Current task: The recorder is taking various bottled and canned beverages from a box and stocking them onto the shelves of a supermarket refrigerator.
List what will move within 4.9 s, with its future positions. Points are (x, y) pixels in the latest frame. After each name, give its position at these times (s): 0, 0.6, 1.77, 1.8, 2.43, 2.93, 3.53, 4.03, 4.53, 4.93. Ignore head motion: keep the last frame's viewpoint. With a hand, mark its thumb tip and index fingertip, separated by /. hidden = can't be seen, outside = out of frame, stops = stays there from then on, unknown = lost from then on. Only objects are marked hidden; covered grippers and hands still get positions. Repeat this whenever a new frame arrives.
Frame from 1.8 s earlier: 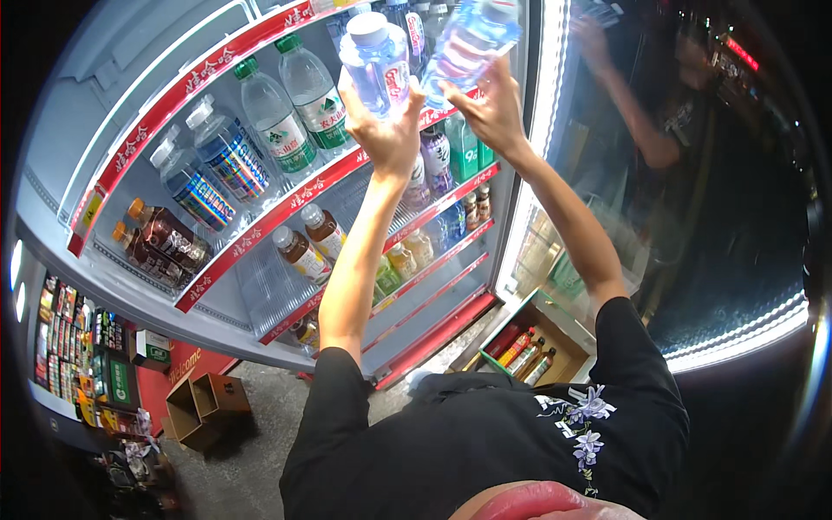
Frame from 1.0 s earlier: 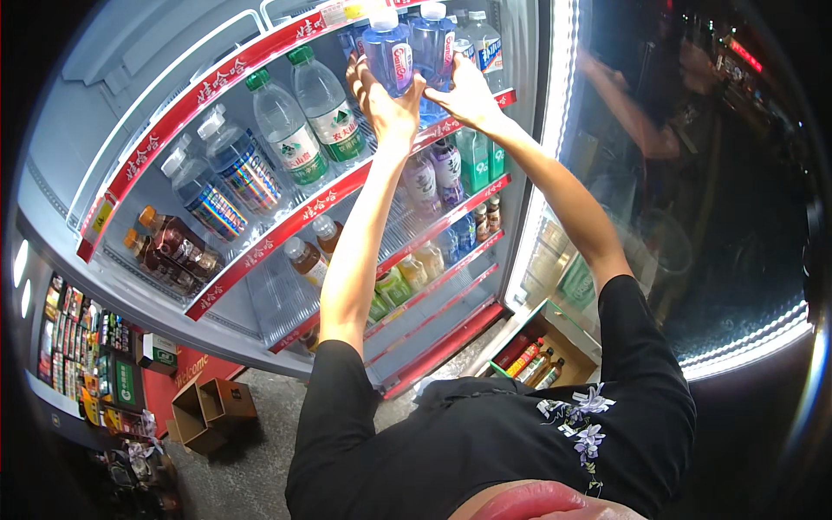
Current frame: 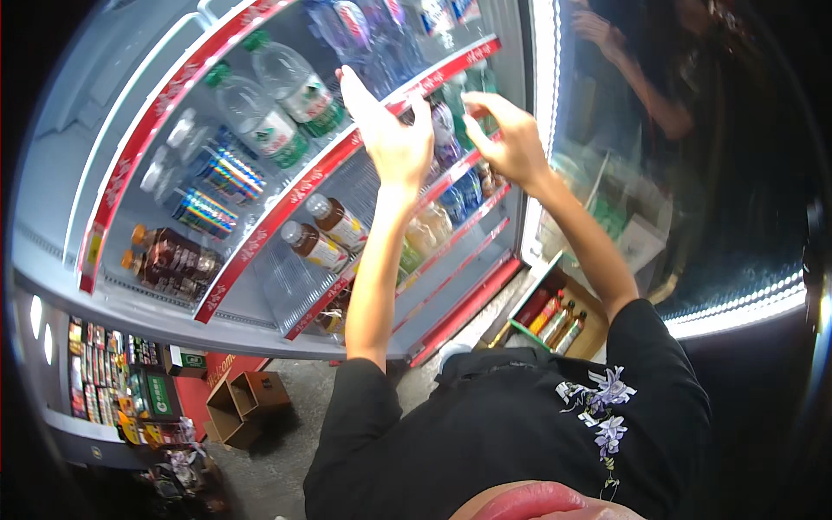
amber tea bottle with green cap: (571, 333) (570, 329) (477, 344) (471, 345) (401, 325) (253, 318) (245, 303) (257, 302) stops
amber tea bottle with green cap: (556, 322) (556, 322) (549, 328) (547, 328) (552, 288) (330, 275) (292, 273) stops
left hand: (418, 104)/(354, 77) (438, 380)/(434, 365) (494, 349)/(488, 344) (495, 350)/(490, 344) (423, 340)/(407, 325) (282, 308)/(255, 307) (289, 295)/(250, 300) (301, 303)/(256, 308) stops
right hand: (469, 125)/(469, 100) (565, 334)/(571, 329) (536, 330)/(554, 337) (545, 330)/(563, 337) (545, 316)/(545, 292) (319, 309)/(320, 276) (297, 295)/(295, 250) (304, 304)/(300, 257) (293, 306)/(292, 258) (294, 299)/(295, 262)

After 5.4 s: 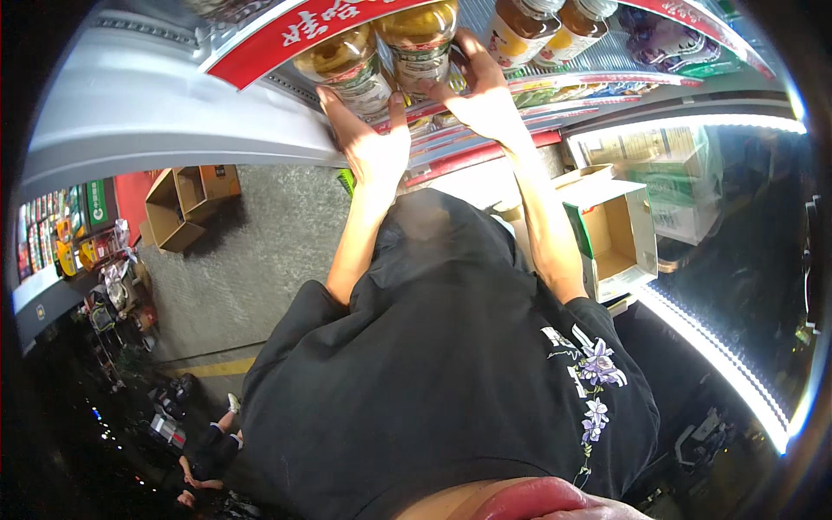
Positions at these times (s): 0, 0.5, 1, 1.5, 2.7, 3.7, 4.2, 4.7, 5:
red herbal tea bottle: (578, 210) (578, 210) (578, 210) (571, 216) (572, 194) (638, 30) (616, 17) (606, 11) (610, 16)
red herbal tea bottle: (573, 197) (573, 197) (573, 197) (573, 197) (600, 233) (687, 53) (675, 43) (666, 43) (701, 60)
left hand: (400, 98)/(315, 83) (382, 96)/(297, 95) (509, 188)/(514, 171) (584, 229)/(592, 224) (577, 203)/(561, 178) (641, 53)/(615, 2) (620, 37)/outside (600, 38)/outside (604, 41)/outside
right hand: (420, 87)/(439, 27) (436, 108)/(433, 74) (594, 222)/(596, 218) (563, 213)/(566, 219) (591, 235)/(600, 226) (651, 61)/(678, 40) (650, 58)/(666, 51) (643, 67)/(653, 64) (665, 55)/(687, 37)

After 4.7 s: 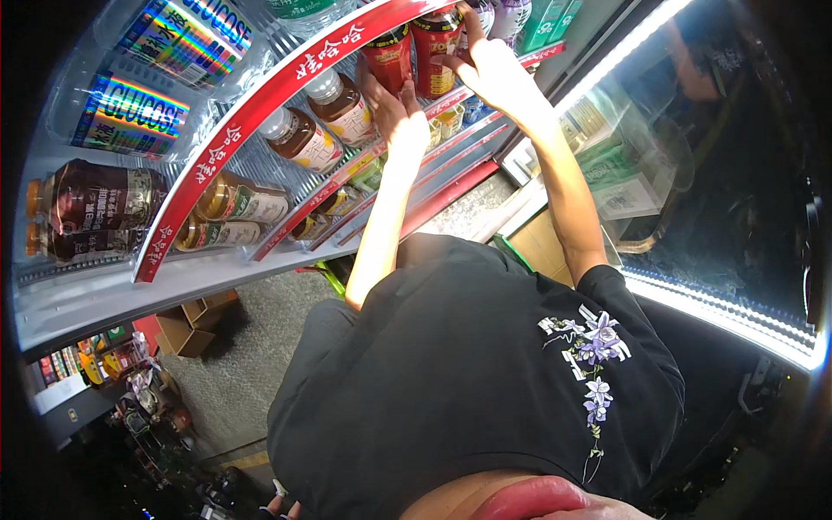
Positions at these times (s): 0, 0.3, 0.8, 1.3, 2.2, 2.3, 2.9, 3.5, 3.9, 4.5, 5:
red herbal tea bottle: (387, 57) (391, 60) (390, 61) (388, 60) (398, 86) stops
red herbal tea bottle: (435, 49) (434, 49) (434, 52) (434, 49) (470, 92) stops
open white and green cardboard box: (546, 244) (546, 244) (546, 244) (546, 244) (546, 244) (546, 244) (559, 250) (555, 248) (564, 239) stops
left hand: (408, 81)/(359, 65) (410, 83)/(362, 64) (415, 85)/(365, 64) (413, 95)/(382, 64) (403, 116)/(376, 74) (407, 124)/(383, 82) (400, 336)/(388, 327) (395, 307)/(398, 306) (388, 330)/(389, 328) (393, 338)/(395, 338) (402, 315)/(403, 313)
right hand: (462, 79)/(470, 69) (454, 58)/(469, 18) (446, 53)/(472, 10) (430, 55)/(461, 3) (449, 56)/(453, 10) (451, 62)/(458, 16) (530, 265)/(540, 243) (532, 281)/(529, 269) (541, 267)/(542, 258) (546, 263)/(551, 258) (543, 268)/(544, 259)

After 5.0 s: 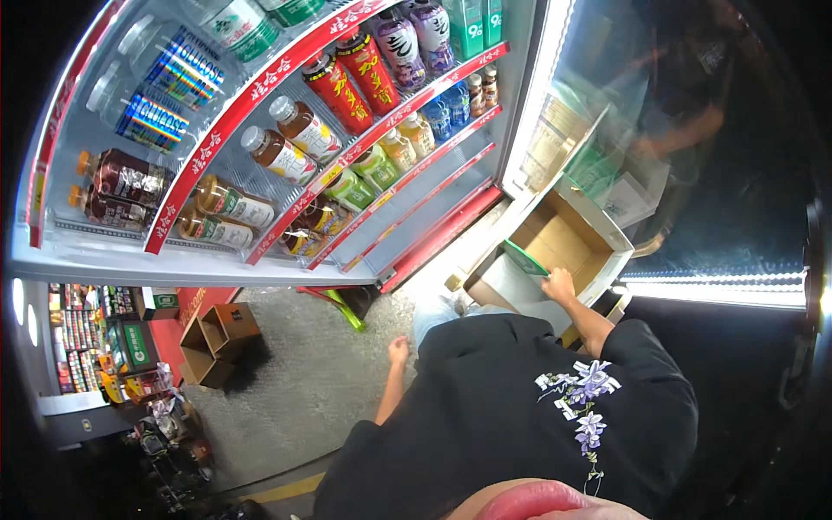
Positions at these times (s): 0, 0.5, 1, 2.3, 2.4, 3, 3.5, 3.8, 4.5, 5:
yellow drink bottle with white cap: (416, 133) (416, 133) (416, 133) (461, 239) (459, 237) (415, 304) (439, 288) (448, 270) (505, 272) (520, 255)
yellow drink bottle with white cap: (397, 149) (397, 149) (397, 149) (397, 149) (397, 149) (400, 151) (547, 234) (551, 269) (562, 252) (549, 220)
left hand: (408, 338)/(409, 337) (400, 351)/(400, 350) (405, 338)/(404, 335) (470, 251)/(431, 213) (472, 254)/(437, 224) (426, 302)/(409, 288) (441, 288)/(433, 276) (451, 272)/(441, 257) (489, 293)/(484, 269) (522, 275)/(511, 255)
right hand: (546, 280)/(547, 271) (538, 281)/(541, 276) (544, 279)/(548, 274) (450, 217)/(452, 204) (446, 210)/(445, 202) (400, 162)/(392, 132) (548, 215)/(534, 211) (535, 255)/(536, 248) (540, 239)/(551, 247) (540, 239)/(525, 240)

